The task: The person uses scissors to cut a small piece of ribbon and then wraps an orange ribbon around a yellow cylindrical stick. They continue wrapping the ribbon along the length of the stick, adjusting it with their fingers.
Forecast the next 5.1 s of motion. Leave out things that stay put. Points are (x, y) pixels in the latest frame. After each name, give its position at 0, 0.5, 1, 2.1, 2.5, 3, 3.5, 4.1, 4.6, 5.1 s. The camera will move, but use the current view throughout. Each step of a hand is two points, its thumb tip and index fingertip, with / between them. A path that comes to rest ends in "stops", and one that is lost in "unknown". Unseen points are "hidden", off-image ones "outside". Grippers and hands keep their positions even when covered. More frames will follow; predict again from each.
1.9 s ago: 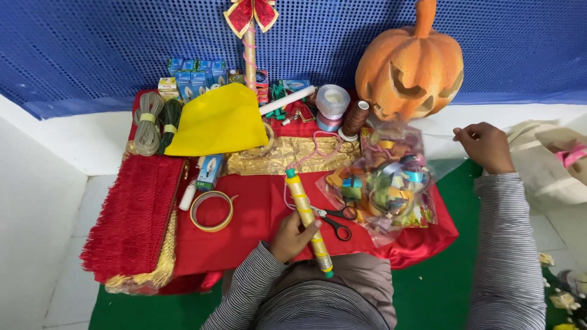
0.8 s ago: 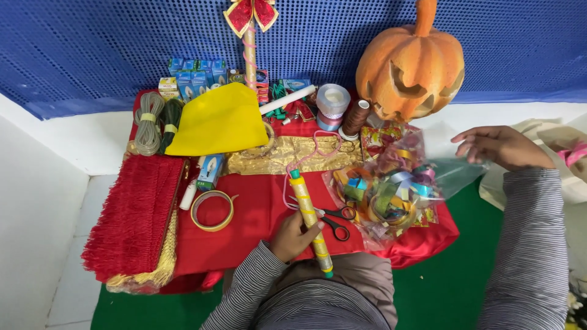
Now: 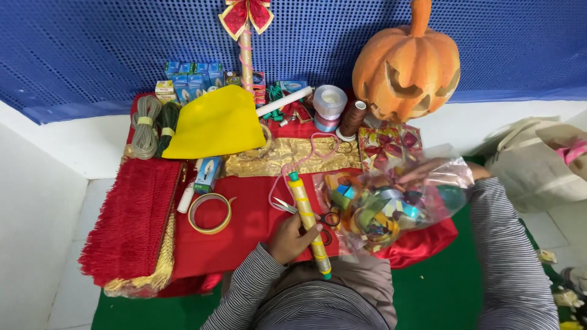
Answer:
clear plastic bag of ribbons: (390, 204) (373, 215) (373, 217) (368, 216) (370, 217) (369, 217) (367, 216) (356, 160) (364, 171) (387, 181)
black-handled scissors: (314, 218) (314, 218) (314, 218) (314, 218) (314, 218) (314, 218) (314, 218) (275, 173) stops
right hand: (430, 177)/(402, 181) (400, 208)/(381, 201) (372, 207)/(357, 202) (356, 205)/(357, 204) (364, 202)/(360, 201) (356, 198)/(354, 194) (349, 198)/(350, 196) (366, 138)/(358, 132) (409, 175)/(384, 170) (423, 181)/(412, 178)

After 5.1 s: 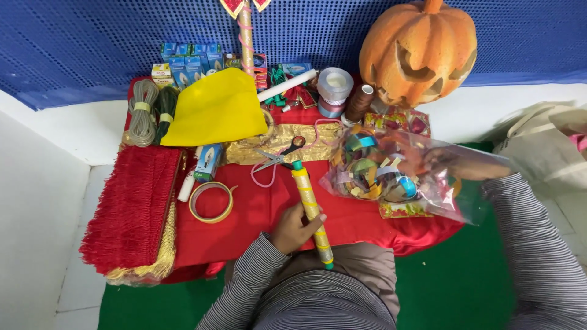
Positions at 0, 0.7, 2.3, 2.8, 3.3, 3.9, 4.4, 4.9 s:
yellow wrapped stick with green ends: (313, 215) (313, 215) (315, 215) (316, 216) (314, 216) (310, 214) (303, 213) (276, 204)
clear plastic bag of ribbons: (394, 170) (432, 149) hidden (377, 138) (395, 175) stops
orange ribbon: (413, 158) (456, 120) hidden outside (343, 146) (336, 186) (332, 212) (331, 211)
left hand: (323, 217)/(319, 211) (324, 218)/(318, 210) (326, 221)/(317, 214) (327, 220)/(319, 214) (325, 222)/(317, 213) (321, 216)/(315, 211) (310, 213)/(308, 212) (276, 199)/(278, 194)
right hand: (432, 170)/(420, 167) (494, 105)/(483, 116) unknown

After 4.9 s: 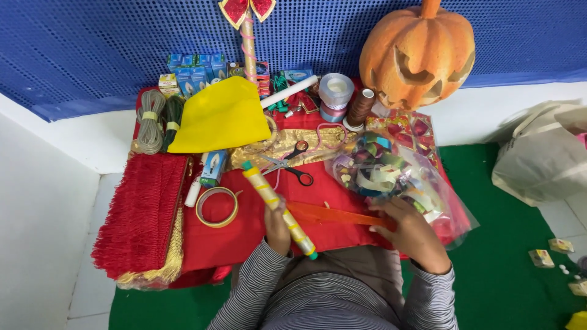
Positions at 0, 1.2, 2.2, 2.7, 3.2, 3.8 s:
yellow wrapped stick with green ends: (280, 210) (207, 232) (247, 214) (254, 167) (281, 171) (287, 168)
orange ribbon: (335, 216) (299, 229) (275, 216) (298, 176) (322, 179) (332, 180)
left hand: (280, 205)/(282, 200) (194, 227)/(204, 221) (240, 201)/(250, 205) (245, 152)/(257, 151) (286, 159)/(287, 163) (298, 164)/(294, 160)
right hand: (371, 229)/(375, 213) (376, 231)/(368, 223) (301, 247)/(302, 210) (318, 180)/(314, 181) (330, 176)/(335, 162) (352, 179)/(341, 161)

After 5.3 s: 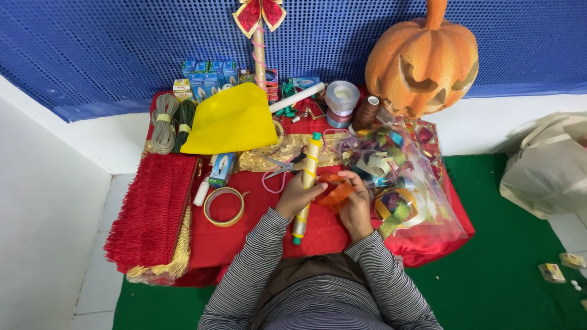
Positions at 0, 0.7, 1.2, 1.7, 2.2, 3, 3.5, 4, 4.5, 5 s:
yellow wrapped stick with green ends: (306, 188) (300, 178) (298, 178) (302, 182) (299, 180) (294, 178) (289, 175) (290, 175) (300, 180) (301, 180)
orange ribbon: (335, 191) (333, 196) (333, 196) (337, 196) (337, 195) (339, 200) (314, 202) (321, 211) (327, 219) (325, 221)
left hand: (327, 185)/(317, 180) (316, 170)/(307, 169) (316, 175)/(304, 168) (321, 179)/(307, 171) (320, 177)/(307, 169) (309, 171)/(301, 166) (306, 171)/(293, 162) (305, 169)/(296, 163) (321, 179)/(310, 171) (319, 180)/(310, 171)
right hand: (341, 184)/(340, 174) (338, 192)/(331, 182) (339, 192)/(333, 184) (344, 190)/(339, 183) (345, 188)/(341, 185) (345, 203)/(340, 186) (309, 212)/(302, 202) (353, 288)/(328, 248) (327, 171)/(317, 165) (321, 179)/(319, 174)

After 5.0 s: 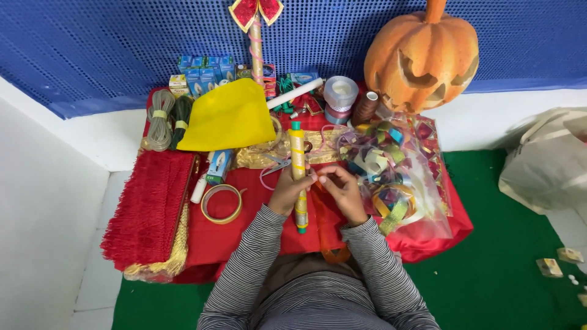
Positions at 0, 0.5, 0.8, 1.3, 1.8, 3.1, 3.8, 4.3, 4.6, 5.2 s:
yellow wrapped stick with green ends: (299, 177) (302, 180) (308, 185) (314, 194) (314, 199) (318, 205) (318, 207) (317, 206) (318, 203) (319, 195)
orange ribbon: (324, 218) (325, 216) (325, 216) (324, 219) (324, 219) (330, 216) (342, 218) (340, 218) (339, 216) (336, 215)
left hand: (318, 178)/(309, 168) (306, 160)/(306, 160) (307, 167)/(315, 171) (317, 173)/(324, 169) (327, 183)/(322, 172) (331, 192)/(334, 166) (336, 204)/(343, 175) (333, 204)/(337, 169) (328, 195)/(328, 156) (326, 182)/(319, 150)
right hand: (319, 177)/(318, 171) (345, 166)/(343, 166) (349, 165)/(345, 164) (351, 164)/(348, 163) (347, 165)/(348, 163) (348, 170)/(350, 154) (349, 174)/(354, 159) (349, 176)/(354, 158) (353, 173)/(361, 155) (332, 175)/(339, 161)

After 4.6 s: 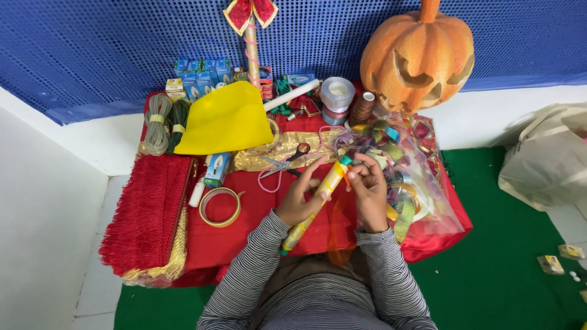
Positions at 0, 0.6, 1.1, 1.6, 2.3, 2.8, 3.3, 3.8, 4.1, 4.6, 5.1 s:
orange ribbon: (338, 216) (335, 215) (335, 212) (339, 211) (344, 209) (346, 210) (349, 210) (348, 210) (347, 210) (342, 210) (337, 210)
left hand: (326, 195)/(325, 156) (324, 182)/(316, 150) (329, 190)/(321, 158) (329, 192)/(322, 158) (330, 192)/(326, 161) (332, 195)/(326, 162) (331, 196)/(329, 164) (335, 196)/(334, 164) (334, 199)/(329, 161) stops
right hand: (351, 173)/(358, 155) (330, 175)/(337, 161) (340, 164)/(343, 159) (345, 156)/(345, 152) (338, 161)/(341, 154) (337, 162)/(339, 156) (337, 163)/(339, 157) (336, 166)/(339, 160) (335, 164)/(338, 159) (335, 163)/(337, 158) (336, 161)/(335, 154)

